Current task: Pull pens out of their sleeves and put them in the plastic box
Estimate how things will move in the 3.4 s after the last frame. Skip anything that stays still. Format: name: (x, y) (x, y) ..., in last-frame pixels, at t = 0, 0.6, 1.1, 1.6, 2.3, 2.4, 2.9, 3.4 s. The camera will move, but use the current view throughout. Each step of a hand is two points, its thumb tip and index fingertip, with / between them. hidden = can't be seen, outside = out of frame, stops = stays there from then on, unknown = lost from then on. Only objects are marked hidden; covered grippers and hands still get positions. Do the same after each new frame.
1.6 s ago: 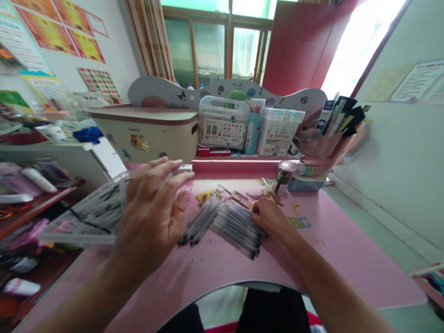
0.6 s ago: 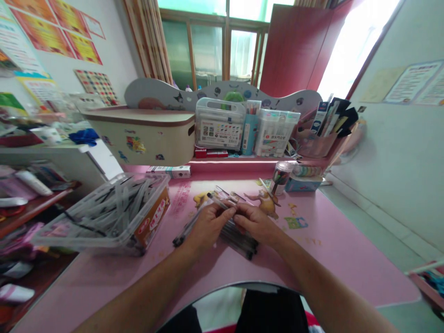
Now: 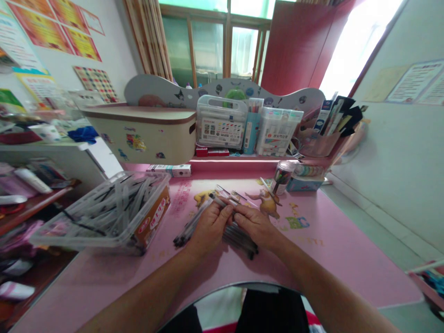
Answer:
clear gel pen with black tip: (221, 203) (216, 197) (215, 246) (218, 208) (220, 203) stops
left hand: (232, 205)/(232, 213) (228, 197)/(228, 206) (241, 224)/(243, 231) (230, 208)/(235, 202) (224, 198)/(230, 200) stops
right hand: (234, 216)/(229, 223) (238, 209)/(231, 203) (240, 203)/(248, 220) (246, 196)/(253, 212) (240, 204)/(244, 210) (241, 205)/(243, 205) (244, 200)/(244, 210) (240, 203)/(244, 211)

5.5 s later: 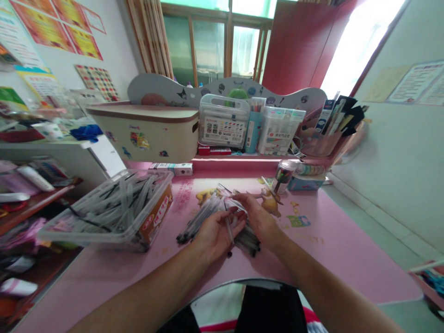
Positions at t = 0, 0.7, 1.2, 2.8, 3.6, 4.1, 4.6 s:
clear gel pen with black tip: (230, 230) (216, 217) (213, 204) hidden (130, 204) stops
left hand: (232, 216)/(234, 208) (221, 205)/(224, 200) (224, 202)/(225, 196) unknown

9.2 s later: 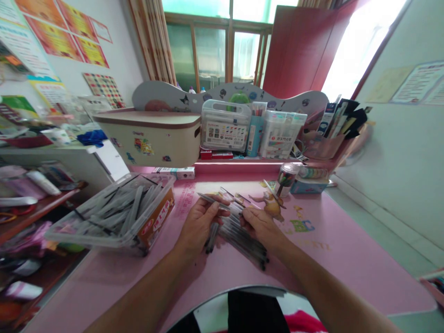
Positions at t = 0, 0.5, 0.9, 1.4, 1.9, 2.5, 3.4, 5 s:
clear gel pen with black tip: (217, 203) (214, 203) (214, 204) (214, 205) (214, 205) (215, 206) (212, 205) (230, 240)
left hand: (221, 202)/(221, 201) (220, 202)/(219, 201) (222, 204)/(221, 203) (222, 204)/(219, 204) (221, 203)/(220, 203) (221, 204)/(220, 203) (219, 202)/(217, 202) (233, 220)/(235, 212)
right hand: (240, 209)/(242, 227) (241, 211)/(240, 213) (243, 208)/(242, 213) (242, 209)/(242, 215) (244, 205)/(245, 220) (242, 211)/(242, 214) (247, 214)/(248, 209) unknown

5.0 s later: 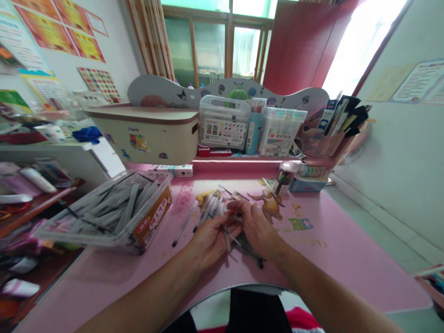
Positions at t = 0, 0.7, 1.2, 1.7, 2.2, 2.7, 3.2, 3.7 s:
clear gel pen with black tip: (228, 239) (170, 196) (121, 198) hidden hidden hidden hidden hidden
clear gel pen with black tip: (185, 225) (185, 225) (185, 225) (185, 225) (185, 225) (190, 214) (229, 197) (226, 203)
left hand: (231, 218)/(233, 211) (184, 191)/(185, 188) (137, 188)/(136, 184) (122, 181)/(125, 173) (185, 227)/(190, 223) (186, 222)/(189, 210) (235, 201)/(236, 196) (235, 207)/(236, 212)

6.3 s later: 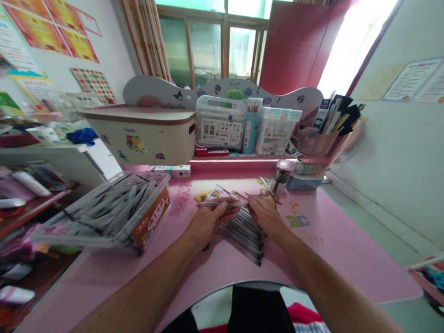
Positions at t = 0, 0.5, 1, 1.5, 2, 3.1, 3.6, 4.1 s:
clear gel pen with black tip: (219, 203) (220, 203) (221, 202) (217, 201) (215, 198) (229, 238) (217, 207) (92, 167)
left hand: (230, 201)/(234, 200) (228, 200)/(231, 199) (227, 200)/(229, 200) (225, 197)/(227, 197) (218, 192)/(222, 195) (237, 225)/(238, 214) (229, 212)/(230, 204) (120, 184)/(121, 173)
right hand: (247, 196)/(250, 212) (243, 203)/(245, 208) (244, 201)/(243, 204) (246, 207)/(250, 203) (242, 203)/(250, 209) (235, 215)/(232, 222) (254, 199)/(245, 202) (247, 203)/(243, 207)

